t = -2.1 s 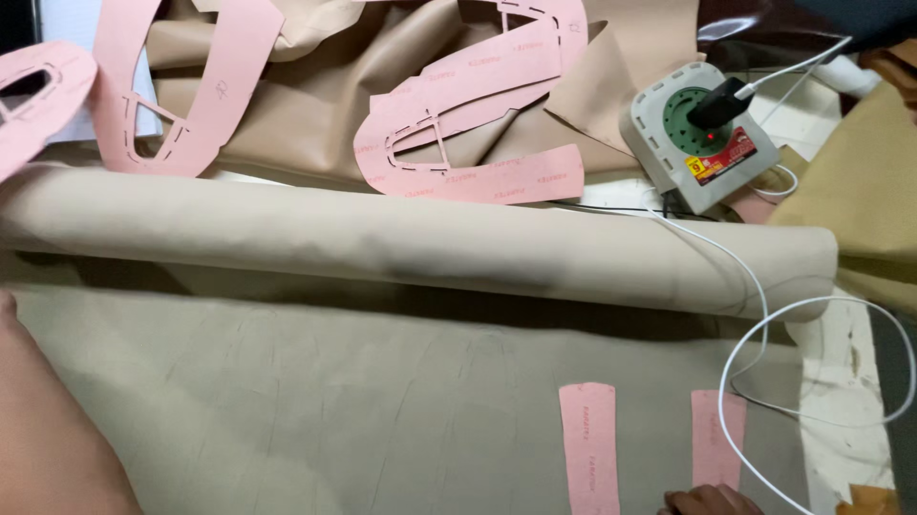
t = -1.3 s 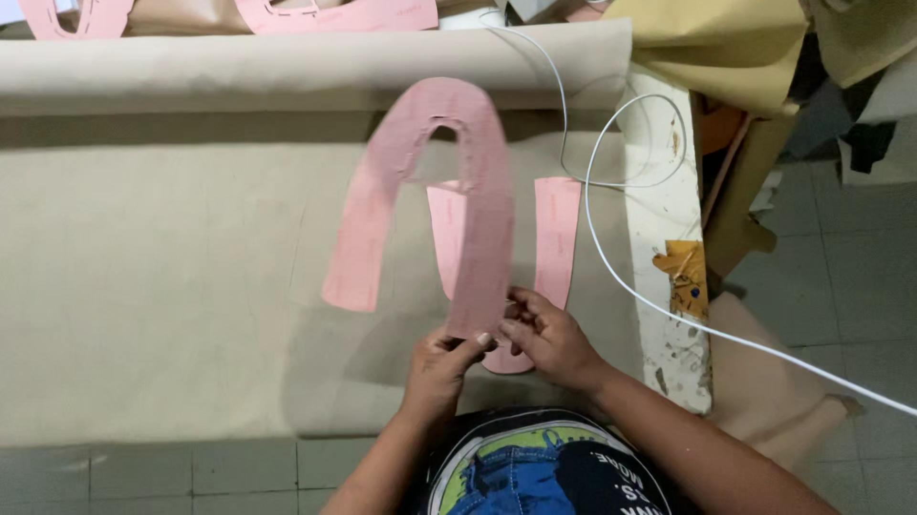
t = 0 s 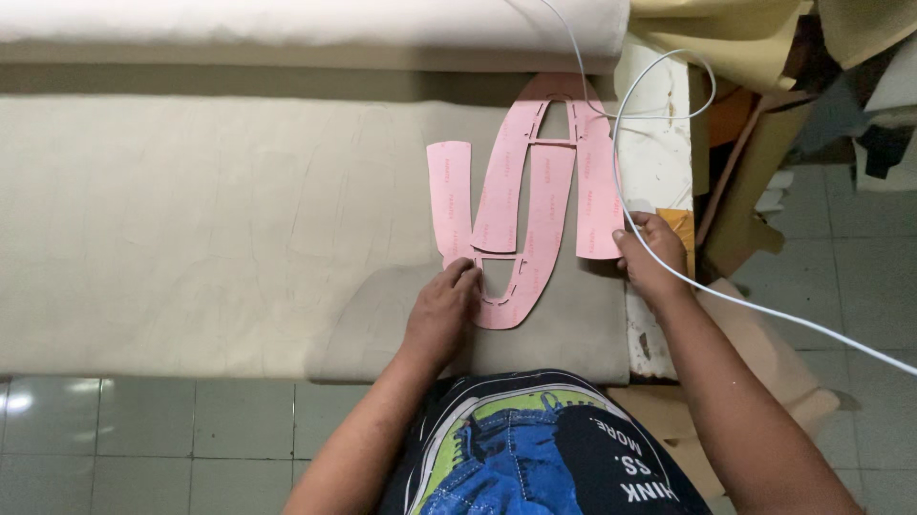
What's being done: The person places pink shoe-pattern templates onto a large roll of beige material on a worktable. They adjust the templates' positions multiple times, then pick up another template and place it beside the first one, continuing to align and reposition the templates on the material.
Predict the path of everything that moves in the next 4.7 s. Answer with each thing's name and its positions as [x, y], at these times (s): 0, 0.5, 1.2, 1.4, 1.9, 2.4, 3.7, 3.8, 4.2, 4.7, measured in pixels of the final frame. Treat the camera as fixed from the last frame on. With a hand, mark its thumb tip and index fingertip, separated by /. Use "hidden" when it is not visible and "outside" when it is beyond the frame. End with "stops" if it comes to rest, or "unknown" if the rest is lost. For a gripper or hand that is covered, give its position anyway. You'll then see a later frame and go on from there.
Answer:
pink U-shaped shoe template: [543, 236] [510, 272] [528, 232] [532, 232] [536, 203] [528, 188] [524, 142] [523, 139] [517, 145] [503, 134]
pink U-shaped shoe template: [507, 160] [490, 175] [498, 161] [500, 162] [502, 146] [496, 140] [504, 96] stops
left hand: [469, 300]/[476, 271] [434, 334]/[445, 276] [458, 309]/[455, 252] [458, 303]/[466, 245] [462, 264]/[477, 214] [452, 249]/[467, 202] [413, 196]/[422, 173] [414, 190]/[426, 166] [415, 187]/[422, 163] [411, 195]/[414, 167]
right hand: [615, 233]/[621, 220] [587, 250]/[594, 240] [602, 227]/[610, 220] [608, 224]/[613, 216] [605, 222]/[616, 198] [599, 204]/[607, 196] [550, 181]/[552, 176] [549, 180]/[550, 174] [541, 194]/[541, 187] [529, 176]/[532, 169]

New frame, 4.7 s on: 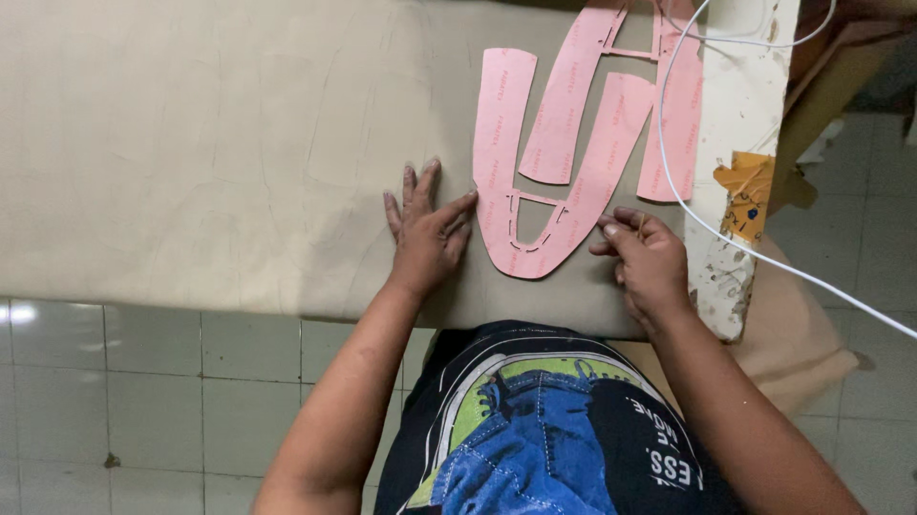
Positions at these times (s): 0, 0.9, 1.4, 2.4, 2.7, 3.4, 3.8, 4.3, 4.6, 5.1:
pink U-shaped shoe template: [593, 180] [572, 161] [569, 158] [544, 158] [539, 156] [542, 156] [552, 166] [541, 170] [539, 172] [524, 175]
pink U-shaped shoe template: [570, 80] [570, 80] [570, 80] [534, 60] [521, 53] [511, 48] [498, 55] [498, 55] [498, 55] [484, 64]
left hand: [470, 229]/[476, 198] [467, 232]/[457, 181] [463, 233]/[452, 181] [448, 230]/[427, 181] [445, 229]/[424, 179] [436, 216]/[422, 175] [444, 230]/[430, 149] [439, 235]/[420, 156] [440, 238]/[417, 157] [449, 211]/[442, 153]
right hand: [612, 225]/[613, 212] [588, 205]/[588, 193] [580, 201]/[581, 188] [611, 148]/[626, 149] [596, 142]/[618, 136] [579, 177]/[601, 167] [545, 217]/[562, 195] [545, 223]/[554, 203] [545, 224]/[553, 204] [564, 210]/[610, 189]

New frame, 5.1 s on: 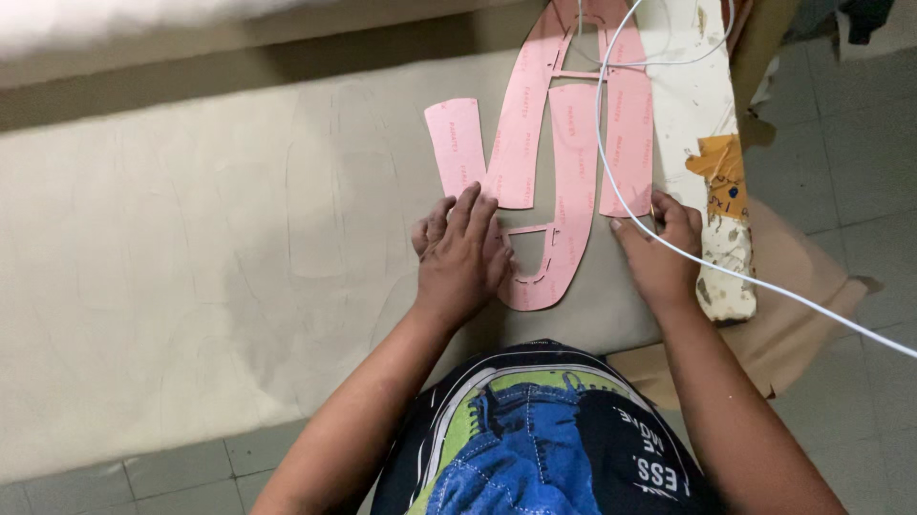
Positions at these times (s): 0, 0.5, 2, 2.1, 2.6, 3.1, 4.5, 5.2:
pink U-shaped shoe template: [575, 200] [569, 203] [535, 196] [534, 194] [534, 204] [535, 214] [543, 231] [546, 232]
pink U-shaped shoe template: [521, 107] [517, 106] [473, 95] [472, 93] [475, 115] [478, 127] [484, 134] [484, 134]
left hand: [504, 254]/[484, 199] [508, 241]/[487, 194] [458, 210]/[454, 187] [454, 212]/[452, 189] [462, 232]/[461, 210] [465, 251]/[463, 219] [441, 307]/[414, 268] [454, 318]/[428, 273]
right hand: [615, 221]/[654, 189] [616, 217]/[650, 181] [571, 196]/[620, 169] [577, 189]/[619, 170] [602, 177]/[612, 156] [602, 188]/[616, 178] [563, 269]/[572, 255] [563, 279]/[557, 276]

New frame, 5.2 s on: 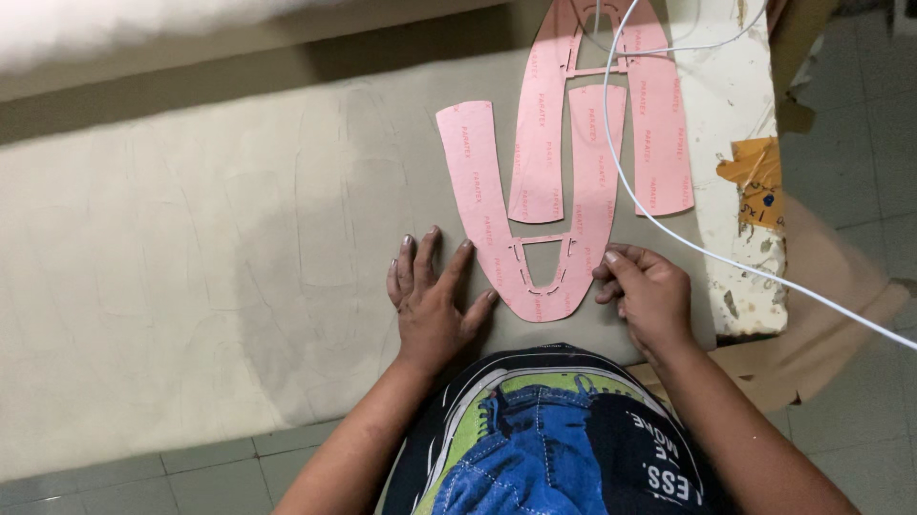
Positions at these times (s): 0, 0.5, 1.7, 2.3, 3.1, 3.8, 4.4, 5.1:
pink U-shaped shoe template: [595, 206] [594, 201] [597, 189] [592, 187] [587, 181] [583, 170] [591, 176] [593, 174]
left hand: [493, 295]/[466, 245] [464, 280]/[466, 240] [485, 275]/[471, 227] [489, 274]/[463, 224] [482, 268]/[457, 216] [483, 265]/[460, 215] [499, 275]/[478, 223] [505, 275]/[482, 223]
right hand: [612, 257]/[604, 255] [612, 253]/[603, 252] [615, 244]/[607, 244] [607, 245]/[599, 244] [603, 238]/[593, 236] [524, 255]/[528, 235] [524, 267]/[541, 261] [528, 265]/[544, 258]

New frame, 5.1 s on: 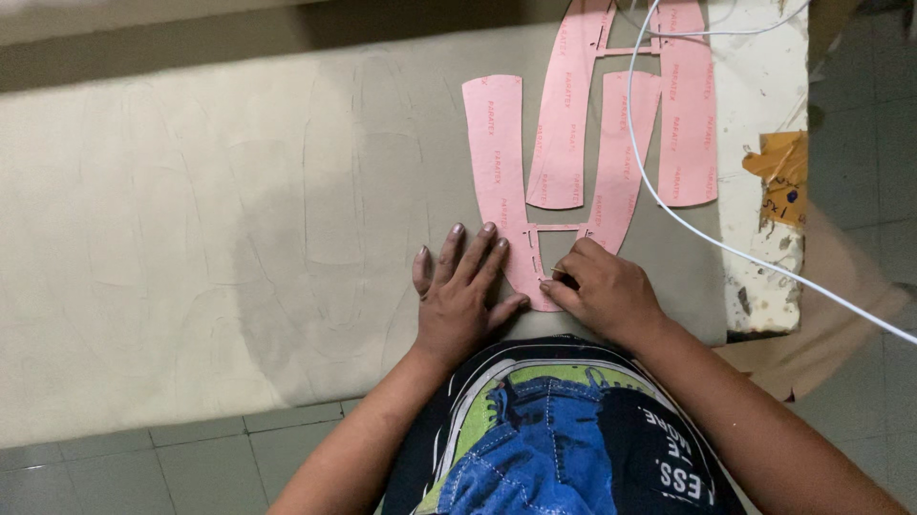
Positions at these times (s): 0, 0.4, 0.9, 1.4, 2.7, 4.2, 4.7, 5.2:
pink U-shaped shoe template: [616, 196] [611, 198] [590, 196] [586, 196] [574, 196] [566, 183] [565, 157] [477, 205]
pink U-shaped shoe template: [566, 90] [559, 91] [537, 84] [538, 80] [518, 82] [460, 32] stops
left hand: [523, 296]/[501, 243] [511, 294]/[500, 246] [503, 225]/[498, 188] [499, 222]/[498, 187] [481, 224]/[487, 202] [445, 240]/[444, 206] [436, 241]/[441, 201] [374, 255]/[351, 224]
right hand: [547, 287]/[563, 280] [655, 215]/[680, 196] [649, 206]/[704, 182] [677, 186]/[696, 185] [668, 182]/[681, 180] [597, 216]/[609, 203] [596, 188]/[594, 184] [488, 234]/[485, 238]

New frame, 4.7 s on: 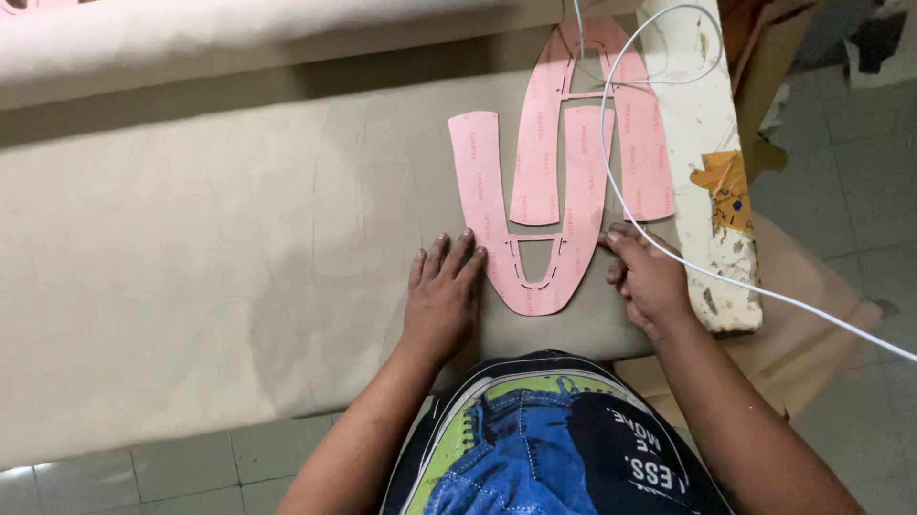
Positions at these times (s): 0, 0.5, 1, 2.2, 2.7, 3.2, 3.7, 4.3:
pink U-shaped shoe template: [583, 212] [506, 254] [354, 199] [368, 188] [351, 162] [362, 178] stops
pink U-shaped shoe template: [539, 124] [539, 124] [539, 124] [539, 124] [539, 124] [539, 124] [543, 26] outside
pink U-shaped shoe template: hidden hidden outside outside [500, 175] [533, 176] stops
pink U-shaped shoe template: hidden outside outside outside outside outside outside [378, 71]
left hand: [474, 285]/[479, 250] [420, 298]/[398, 271] [292, 262]/[261, 249] [306, 236]/[246, 245] [301, 201]/[240, 188] outside outside [320, 173]/[318, 173]
right hand: [613, 238]/[611, 234] [518, 279]/[514, 283] [466, 87]/[456, 77] outside [546, 261]/[546, 268] [606, 248]/[648, 229] [688, 193]/[709, 197] outside

